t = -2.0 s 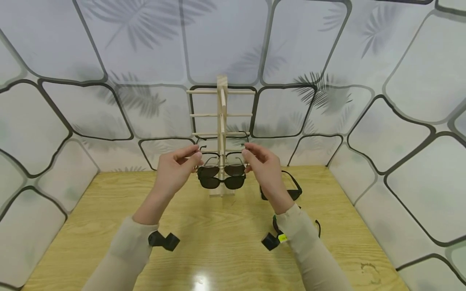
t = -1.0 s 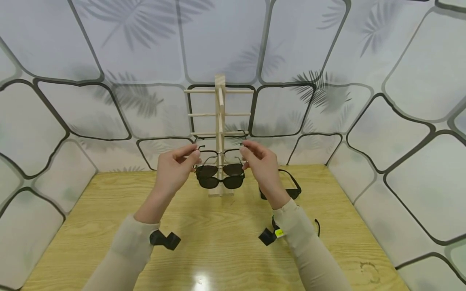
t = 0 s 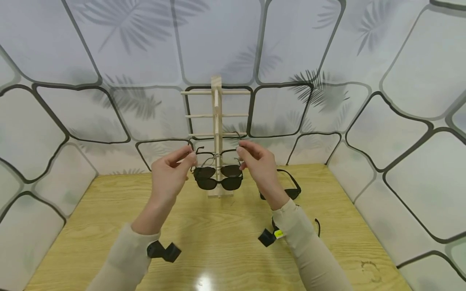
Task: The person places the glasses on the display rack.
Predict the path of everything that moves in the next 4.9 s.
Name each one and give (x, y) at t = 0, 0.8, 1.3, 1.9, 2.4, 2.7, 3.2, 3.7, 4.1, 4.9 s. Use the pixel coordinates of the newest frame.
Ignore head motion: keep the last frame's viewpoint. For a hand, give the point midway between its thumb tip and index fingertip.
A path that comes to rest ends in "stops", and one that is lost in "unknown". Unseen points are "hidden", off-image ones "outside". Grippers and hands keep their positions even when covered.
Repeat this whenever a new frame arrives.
left hand: (193, 150) (192, 151) (194, 148) (196, 147) (196, 147) (197, 147) (197, 146) (195, 145) (191, 162) (247, 209)
right hand: (238, 145) (237, 146) (241, 145) (240, 146) (239, 147) (239, 146) (239, 145) (240, 145) (260, 156) (298, 201)

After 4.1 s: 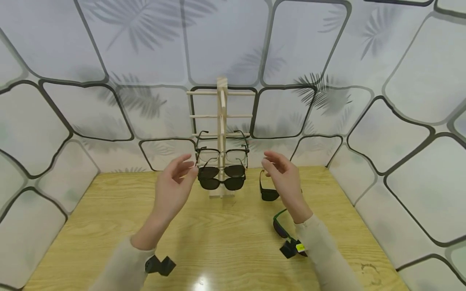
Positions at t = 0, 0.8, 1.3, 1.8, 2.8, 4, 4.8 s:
green sunglasses with blue lenses: (286, 234) (286, 234) (286, 234) (290, 238) (292, 241) (290, 221) (286, 196)
left hand: (195, 162) (249, 209) (267, 212) (275, 213) (281, 224) (271, 205) (256, 184)
right hand: (263, 157) (300, 202) (315, 224) (319, 236) (317, 243) (314, 210) (306, 183)

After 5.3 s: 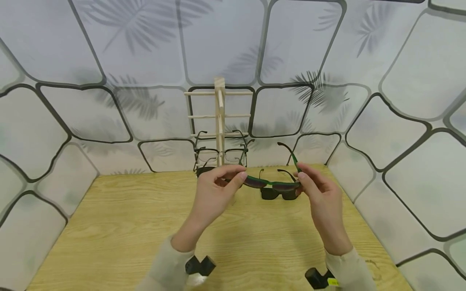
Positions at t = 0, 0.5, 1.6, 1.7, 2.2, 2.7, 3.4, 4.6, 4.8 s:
green sunglasses with blue lenses: (269, 184) (260, 173) (240, 158) (238, 158) (232, 152) (227, 145) (225, 137) (222, 132) (221, 131)
left hand: (247, 173) (235, 164) (213, 151) (211, 150) (205, 146) (201, 139) (200, 129) (198, 125) (198, 124)
right hand: (298, 169) (287, 156) (267, 139) (265, 138) (259, 134) (252, 128) (250, 121) (244, 119) (243, 118)

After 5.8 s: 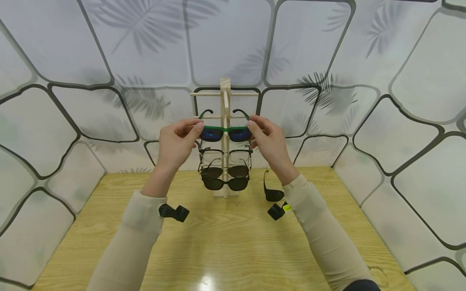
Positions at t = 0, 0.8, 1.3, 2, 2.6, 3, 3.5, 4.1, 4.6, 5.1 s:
thick-framed black sunglasses: (278, 195) (278, 195) (278, 195) (278, 195) (278, 195) (286, 198) (285, 197) (284, 196) (286, 198) (289, 201)
left hand: (203, 123) (195, 128) (217, 165) (257, 193) (265, 194) (269, 193) (271, 191) stops
right hand: (248, 119) (261, 124) (279, 145) (290, 172) (304, 183) (307, 187) (304, 189) stops

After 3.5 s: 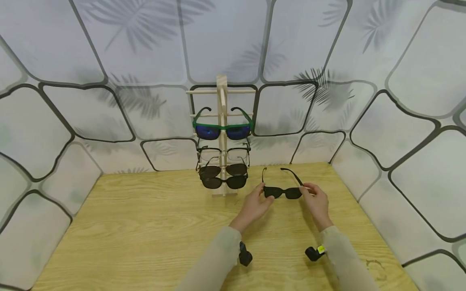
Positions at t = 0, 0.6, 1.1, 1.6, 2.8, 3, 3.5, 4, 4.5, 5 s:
thick-framed black sunglasses: (283, 192) (283, 191) (284, 193) (287, 196) (301, 179) (303, 176) (304, 168) (304, 162) (305, 155) (297, 145)
left hand: (269, 188) (269, 188) (269, 188) (270, 187) (279, 166) (280, 162) (280, 154) (280, 146) (276, 136) (264, 124)
right hand: (302, 185) (301, 186) (301, 186) (302, 187) (319, 170) (322, 166) (327, 158) (331, 151) (333, 143) (324, 130)

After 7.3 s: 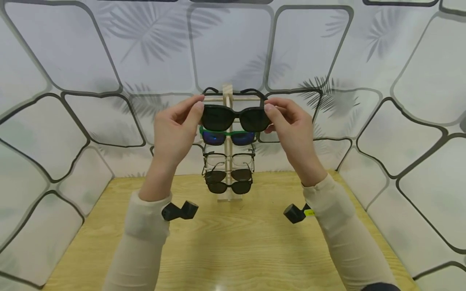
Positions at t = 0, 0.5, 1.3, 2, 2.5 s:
thick-framed black sunglasses: (237, 116) (231, 112) (229, 109) stops
right hand: (265, 105) (259, 101) (254, 99) stops

